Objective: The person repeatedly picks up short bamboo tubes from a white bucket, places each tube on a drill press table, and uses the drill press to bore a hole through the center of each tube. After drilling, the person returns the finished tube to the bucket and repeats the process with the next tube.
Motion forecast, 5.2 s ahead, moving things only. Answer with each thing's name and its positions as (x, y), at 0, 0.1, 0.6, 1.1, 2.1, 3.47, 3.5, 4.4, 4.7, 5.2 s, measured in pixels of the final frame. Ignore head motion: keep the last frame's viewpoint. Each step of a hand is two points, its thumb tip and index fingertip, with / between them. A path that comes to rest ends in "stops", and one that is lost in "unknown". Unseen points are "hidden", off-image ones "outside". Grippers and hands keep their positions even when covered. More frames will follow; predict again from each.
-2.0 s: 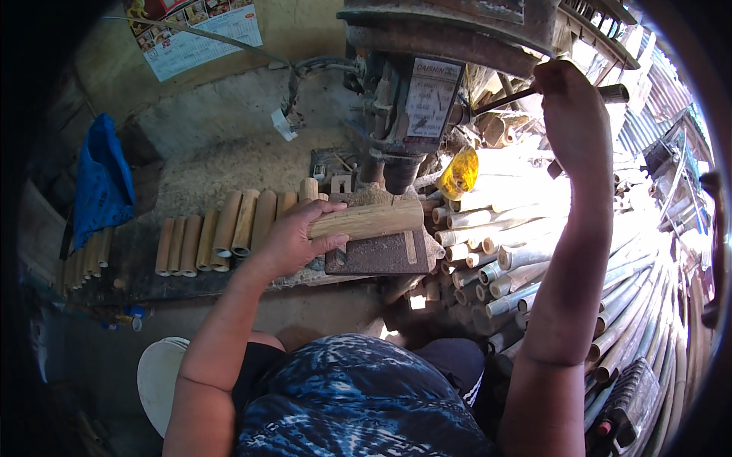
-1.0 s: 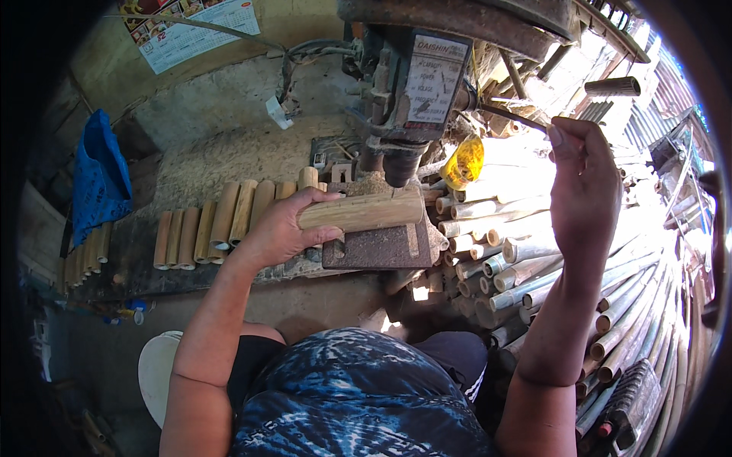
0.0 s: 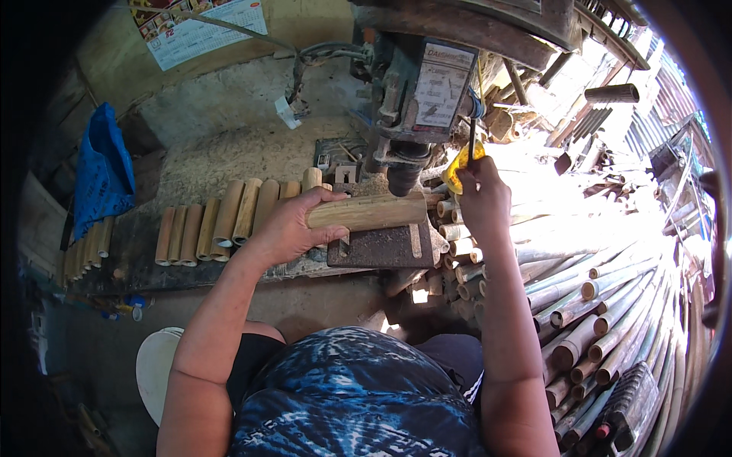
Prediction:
pale bamboo tube: (367, 211) (368, 211) (376, 210) (378, 211) (387, 210) (395, 209) (395, 209) (398, 208) (399, 209) (409, 207)
drill press feed lever: (472, 139) (473, 139) (517, 116) (510, 134) (518, 114) (515, 124) (514, 124) (498, 148) (470, 135) (516, 124)
left hand: (345, 237)/(342, 202) (347, 235)/(343, 200) (355, 232)/(351, 199) (357, 234)/(352, 198) (366, 231)/(364, 195) (377, 230)/(374, 194) (378, 229)/(374, 195) (382, 227)/(377, 195) (382, 228)/(376, 194) (391, 228)/(385, 193)
right hand: (468, 174)/(476, 177) (469, 175)/(476, 177) (555, 120)/(552, 118) (540, 163)/(539, 155) (556, 114)/(553, 100) (553, 141)/(550, 128) (553, 139)/(550, 126) (508, 189)/(509, 180) (466, 172)/(467, 167) (558, 134)/(554, 125)

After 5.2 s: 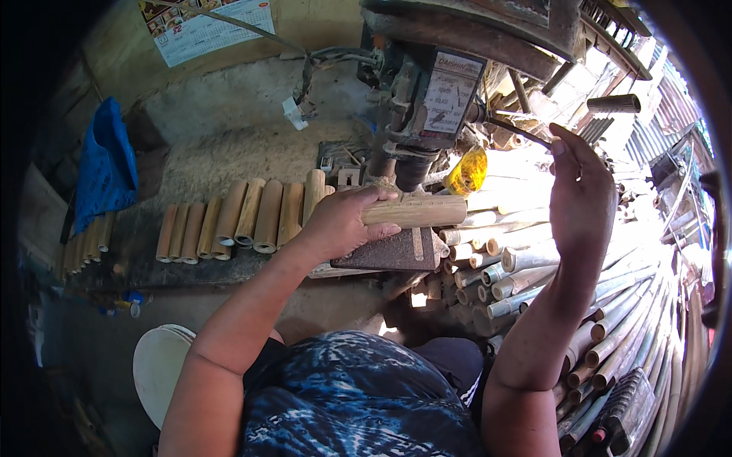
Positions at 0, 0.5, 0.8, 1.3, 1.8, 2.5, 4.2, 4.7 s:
pale bamboo tube: (412, 211) (412, 211) (412, 211) (413, 210) (420, 210) (421, 210) (202, 382) hidden
drill press feed lever: (519, 133) (514, 143) (494, 155) (516, 140) (517, 134) (490, 152) (544, 118) (544, 122)
left hand: (394, 231)/(389, 196) (395, 231)/(387, 197) (397, 230)/(391, 200) (400, 231)/(392, 199) (408, 230)/(394, 198) (407, 231)/(389, 199) (157, 349)/(150, 350) (176, 242)/(161, 247)
right hand: (559, 143)/(556, 133) (546, 169)/(543, 161) (500, 199)/(499, 190) (549, 166)/(547, 155) (556, 152)/(552, 141) (496, 197)/(496, 188) (583, 115)/(580, 105) (580, 116)/(575, 108)

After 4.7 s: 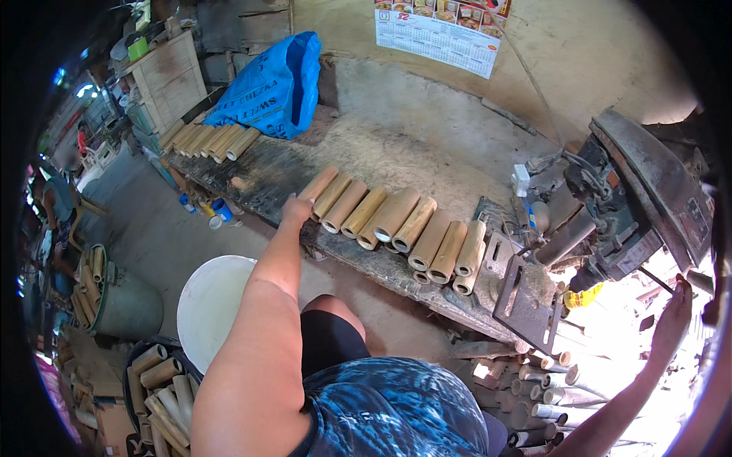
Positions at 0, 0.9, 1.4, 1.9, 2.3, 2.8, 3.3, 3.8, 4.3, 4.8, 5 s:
reddish-brown bamboo tube: (316, 187) (490, 288) (533, 299) (535, 296) (537, 295) (538, 295) (538, 294) (550, 301) stops
drill press feed lever: (658, 280) (653, 275) (652, 278) (650, 280) (651, 281) (643, 290) (629, 294) (655, 263) (654, 274) (621, 289) (611, 277)
left hand: (312, 199)/(292, 193) (441, 267)/(448, 244) (514, 298)/(506, 267) (515, 295)/(508, 260) (520, 298)/(510, 260) (520, 297)/(510, 261) (519, 297)/(510, 260) (533, 308)/(524, 269) (534, 309)/(528, 273) stops
right hand: (681, 287)/(680, 278) (677, 284)/(673, 274) (674, 292)/(670, 285) (670, 302)/(667, 291) (672, 297)/(666, 294) (654, 316)/(650, 313) (624, 333)/(628, 324) (683, 270)/(683, 250) (677, 283)/(674, 278) (609, 320)/(609, 319) (595, 303)/(602, 294)

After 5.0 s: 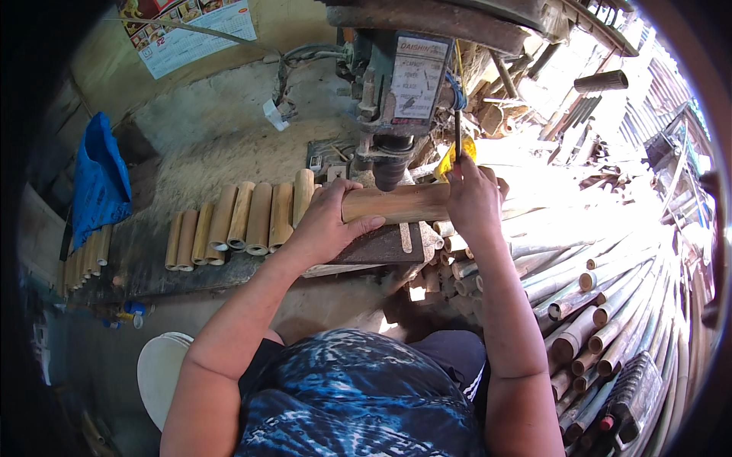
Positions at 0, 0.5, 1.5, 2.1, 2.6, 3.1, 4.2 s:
reddish-brown bamboo tube: (399, 205) (399, 215) (357, 206) (357, 206) (357, 207) (358, 205) (367, 206)
drill press feed lever: (459, 134) (490, 77) (496, 79) (501, 81) (501, 94) (484, 130) (500, 81)
left hand: (380, 223)/(355, 189) (377, 241)/(360, 194) (330, 227)/(316, 195) (328, 228)/(316, 195) (328, 226)/(315, 194) (329, 226)/(318, 193) (339, 225)/(327, 192)
right hand: (456, 172)/(460, 158) (530, 39)/(527, 29) (535, 41)/(538, 52) (541, 49)/(543, 51) (551, 84)/(543, 80) (514, 168)/(511, 155) (538, 49)/(538, 40)

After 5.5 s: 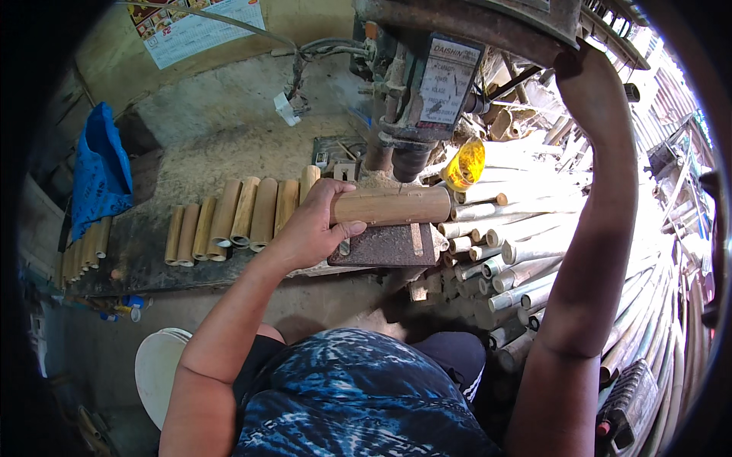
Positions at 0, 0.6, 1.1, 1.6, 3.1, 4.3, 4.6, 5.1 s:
reddish-brown bamboo tube: (390, 207) (392, 206) (393, 206) (400, 206) (411, 205) (413, 204) (420, 206) (421, 204)
drill press feed lever: (514, 83) (522, 109) (502, 142) (518, 87) (510, 83) (525, 107) (510, 85) (519, 88)
left hand: (362, 226)/(347, 191) (363, 226)/(348, 191) (363, 225)/(349, 190) (371, 226)/(356, 188) (386, 226)/(368, 188) (386, 225)/(368, 186) (395, 228)/(379, 186) (401, 226)/(379, 187)
right hand: (563, 53)/(569, 54) (565, 114)/(567, 106) (527, 181)/(526, 163) (562, 62)/(562, 58) (559, 49)/(566, 49) (574, 120)/(568, 118) (557, 49)/(560, 48) (562, 60)/(562, 61)

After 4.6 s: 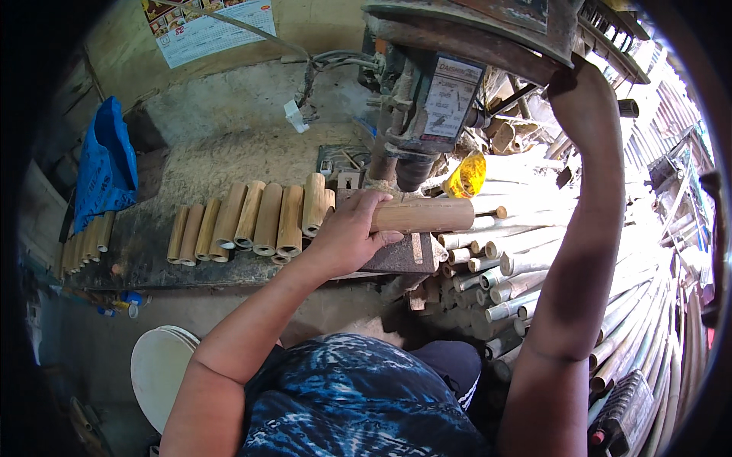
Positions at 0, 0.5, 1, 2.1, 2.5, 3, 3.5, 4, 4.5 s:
reddish-brown bamboo tube: (421, 216) (422, 214) (426, 214) (157, 361) hidden hidden hidden hidden hidden
yellowish bamboo tube: (177, 233) (177, 233) (177, 233) (177, 233) (177, 233) (166, 245) (206, 233) (371, 232) (383, 218)
drill press feed lever: (511, 101) (520, 104) (484, 163) (539, 109) (538, 108) (537, 107) (524, 104) (505, 100) (508, 103)
left hand: (397, 237)/(382, 196) (402, 235)/(382, 197) (400, 233)/(382, 195) (128, 337)/(124, 328) (163, 262)/(157, 264) (163, 251)/(165, 254) (167, 243)/(177, 228) (322, 217)/(328, 215) (372, 225)/(344, 202)
right hand: (558, 65)/(561, 65) (561, 77)/(562, 77) (485, 209)/(490, 204) (583, 98)/(580, 84) (577, 92)/(573, 80) (582, 95)/(575, 76) (567, 82)/(567, 71) (547, 67)/(546, 54) (552, 77)/(545, 63)

